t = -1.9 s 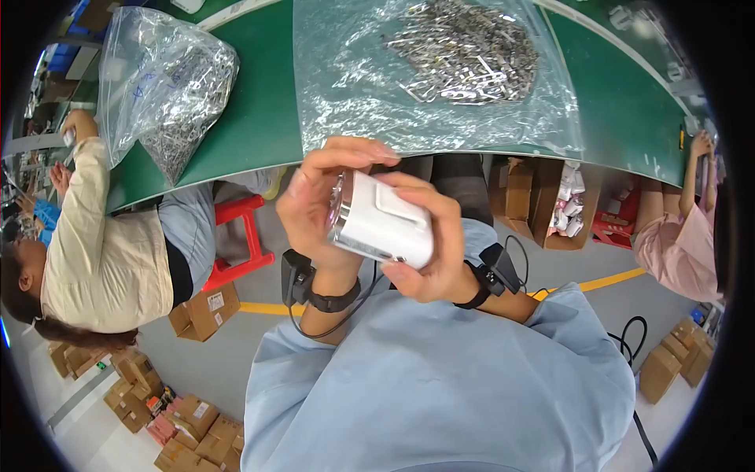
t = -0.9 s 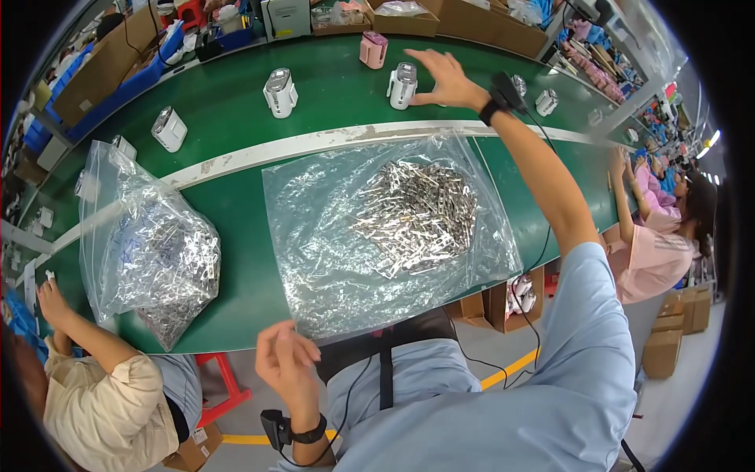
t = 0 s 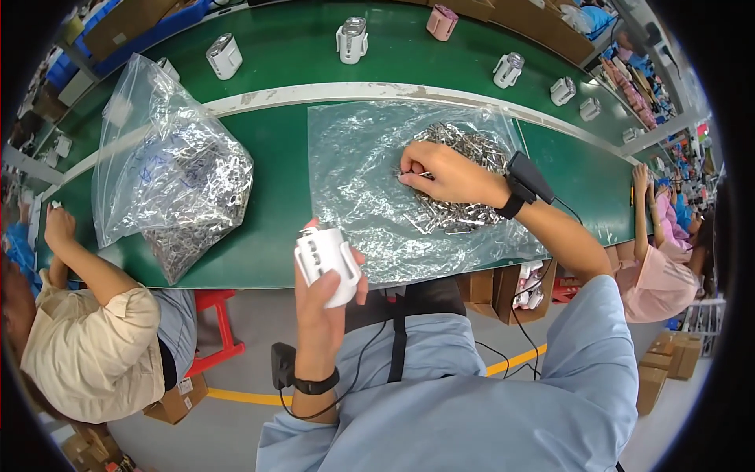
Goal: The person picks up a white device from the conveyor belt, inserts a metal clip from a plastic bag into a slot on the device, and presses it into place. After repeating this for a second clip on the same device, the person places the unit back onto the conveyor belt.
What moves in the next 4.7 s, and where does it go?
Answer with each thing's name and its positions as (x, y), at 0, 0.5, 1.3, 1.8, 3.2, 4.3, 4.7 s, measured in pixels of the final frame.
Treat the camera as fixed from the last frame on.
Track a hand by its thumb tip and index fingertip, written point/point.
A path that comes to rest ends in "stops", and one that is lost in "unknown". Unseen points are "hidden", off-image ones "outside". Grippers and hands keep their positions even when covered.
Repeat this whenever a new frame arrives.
white device with chrome top: (327, 264) (373, 268) (376, 272) (386, 274) (396, 272) (478, 66) (478, 66)
white device with chrome top: (352, 39) (352, 39) (352, 39) hidden hidden (416, 53) (333, 232)
small metal clip: (413, 175) (384, 257) (395, 266) (404, 264) hidden hidden hidden
left hand: (328, 269)/(318, 223) (350, 239)/(353, 223) (384, 241)/(359, 227) (393, 247)/(369, 229) (382, 294)/(344, 265) (315, 313)/(327, 314) (363, 248)/(338, 191)
right hand: (406, 184)/(412, 173) (392, 254)/(394, 260) (403, 276)/(405, 272) (405, 274)/(410, 273) (376, 283)/(358, 300) (415, 62)/(410, 31) (398, 134)/(395, 113)

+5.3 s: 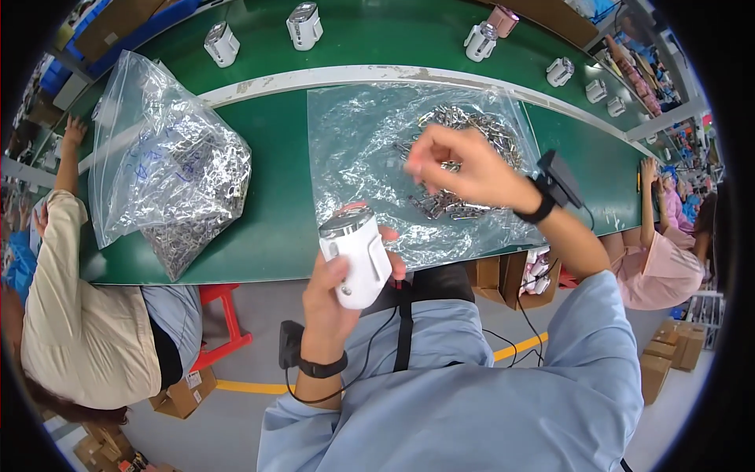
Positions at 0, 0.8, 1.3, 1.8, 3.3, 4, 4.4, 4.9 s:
white device with chrome top: (355, 256) (412, 275) (400, 261) (402, 257) (394, 283) (491, 92) (452, 37) (484, 43)
white device with chrome top: (304, 26) (304, 26) (304, 26) (304, 26) (304, 26) (304, 26) (304, 26) (359, 116)
small metal clip: (415, 172) (404, 220) (434, 207) (403, 249) hidden hidden hidden hidden
left hand: (341, 256)/(365, 206) (408, 307)/(417, 231) (412, 256)/(400, 211) (380, 227)/(381, 212) (388, 286)/(347, 255) (359, 273)/(346, 243) (321, 330)/(323, 300) (361, 252)/(306, 202)
right hand: (417, 177)/(421, 170) (416, 219)/(409, 223) (438, 197)/(435, 211) (405, 251)/(418, 253) (382, 269)/(358, 285) (500, 94)/(496, 61) (436, 37)/outside (361, 124)/(332, 87)

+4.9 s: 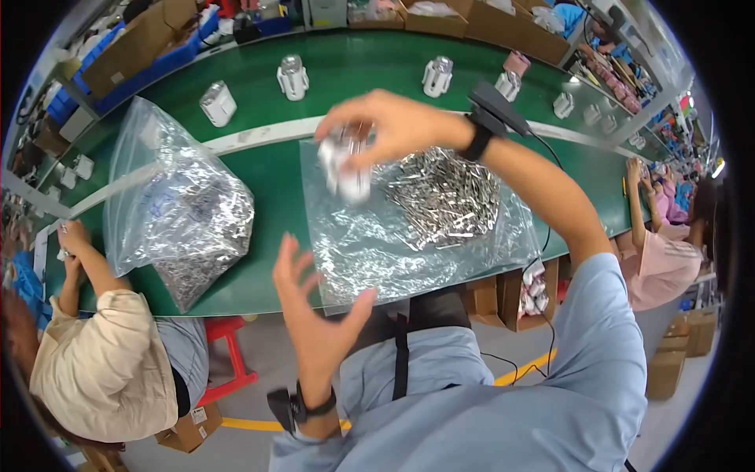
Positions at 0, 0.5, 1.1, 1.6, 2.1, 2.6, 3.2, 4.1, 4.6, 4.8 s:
white device with chrome top: (346, 163) (341, 301) (381, 299) (406, 303) (392, 281) (395, 288) (378, 316) (385, 319) stops
small metal clip: hidden hidden (390, 215) (401, 241) (404, 276) (406, 283) hidden hidden hidden hidden
left hand: (353, 281)/(304, 238) (356, 297)/(331, 258) (384, 284)/(389, 240) (423, 298)/(422, 260) (376, 257)/(381, 247) (399, 266)/(386, 251) (371, 312)/(349, 290) (381, 312)/(334, 283) (390, 305)/(347, 286) (390, 302)/(350, 284)
right hand: (348, 169)/(323, 137) (390, 191)/(398, 182) (387, 205)/(390, 212) (412, 247)/(411, 248) (414, 278)/(416, 278) (411, 291)/(423, 284) (392, 333)/(385, 294) (393, 296)/(375, 314) (388, 290)/(364, 311) (389, 288)/(364, 308)

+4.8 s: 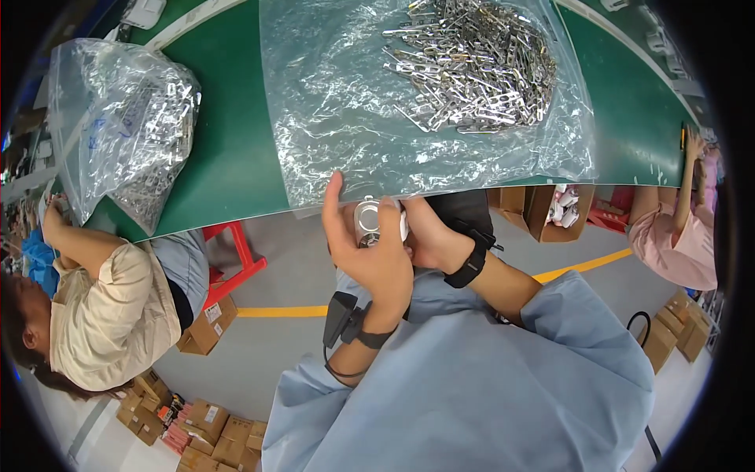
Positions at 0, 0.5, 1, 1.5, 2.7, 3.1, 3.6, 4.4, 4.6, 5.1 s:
white device with chrome top: (379, 224) (375, 336) (404, 339) outside outside stops
white device with chrome top: outside outside outside outside (327, 197) (377, 204) (371, 185) (374, 187) (378, 200) (350, 224)
small metal clip: hidden hidden hidden hidden (408, 71) (404, 100) (383, 176) (401, 178) (406, 184) hidden
left hand: (387, 205)/(332, 178) (346, 306)/(358, 243) (376, 280)/(405, 202) (531, 355)/(560, 351) (293, 176)/(310, 138) (364, 168)/(391, 137) (334, 148)/(350, 125) (364, 156)/(363, 130) (375, 160)/(369, 133) (359, 197)/(324, 162)
right hand: (392, 179)/(359, 203) (389, 314)/(367, 252) (399, 316)/(374, 205) outside (415, 82)/(420, 63) (427, 94)/(408, 90) (416, 188)/(393, 179) (412, 195)/(418, 196) (413, 205)/(426, 203) (384, 246)/(375, 199)

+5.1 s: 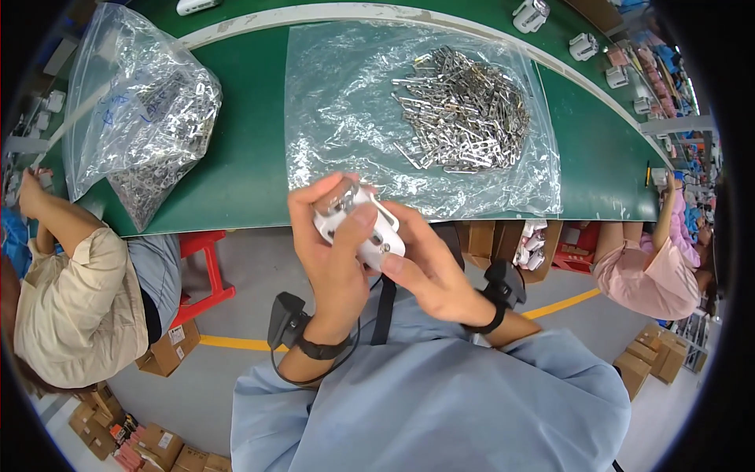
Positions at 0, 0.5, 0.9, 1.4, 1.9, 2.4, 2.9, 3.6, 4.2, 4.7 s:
white device with chrome top: (360, 227) (351, 269) (364, 251) (365, 256) (498, 192) (558, 13) stops
white device with chrome top: outside outside outside outside outside outside (356, 140) (346, 198) (362, 187) (376, 187)
small metal clip: hidden hidden hidden hidden hidden hidden hidden (419, 66) (384, 174) (400, 177)
left hand: (364, 210)/(335, 178) (349, 268)/(313, 246) (368, 240)/(337, 204) (357, 243)/(336, 210) (323, 247)/(331, 227) (275, 278)/(279, 294) (389, 144)/(325, 77) (331, 175)/(341, 148) (363, 155)/(353, 140) (390, 157)/(369, 141)
right hand: (380, 256)/(372, 218) (372, 267)/(349, 241) (374, 224)/(345, 241) (361, 218)/(334, 238) (519, 180)/(468, 124) outside (388, 109)/(358, 67) (423, 77)/(434, 79) (390, 187)/(397, 186) (404, 185)/(424, 185)

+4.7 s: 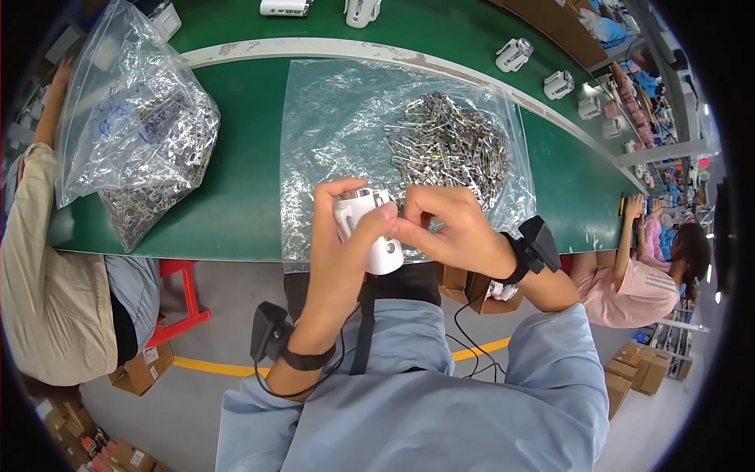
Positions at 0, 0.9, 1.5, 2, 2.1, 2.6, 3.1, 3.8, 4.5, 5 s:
white device with chrome top: (370, 230) (373, 222) (375, 219) (376, 200) (376, 207) (374, 202) (372, 235) (395, 273) (404, 281) (361, 219)
small metal clip: (390, 219) (397, 204) hidden hidden hidden hidden hidden (425, 191) (420, 213) (389, 212)
left hand: (384, 202)/(363, 183) (382, 207)/(355, 177) (387, 209)/(360, 180) (386, 196)/(357, 166) (386, 197)/(359, 168) (385, 194)/(354, 165) (389, 207)/(369, 176) (426, 253)/(413, 189) (440, 274)/(426, 210) (338, 181)/(348, 167)
right hand: (394, 227)/(413, 227) (400, 229)/(403, 209) (404, 214)/(407, 207) (405, 201)/(406, 195) (407, 202)/(407, 198) (406, 202)/(402, 194) (418, 210)/(415, 197) (429, 210)/(429, 193) (429, 227)/(431, 219) (402, 210)/(396, 210)

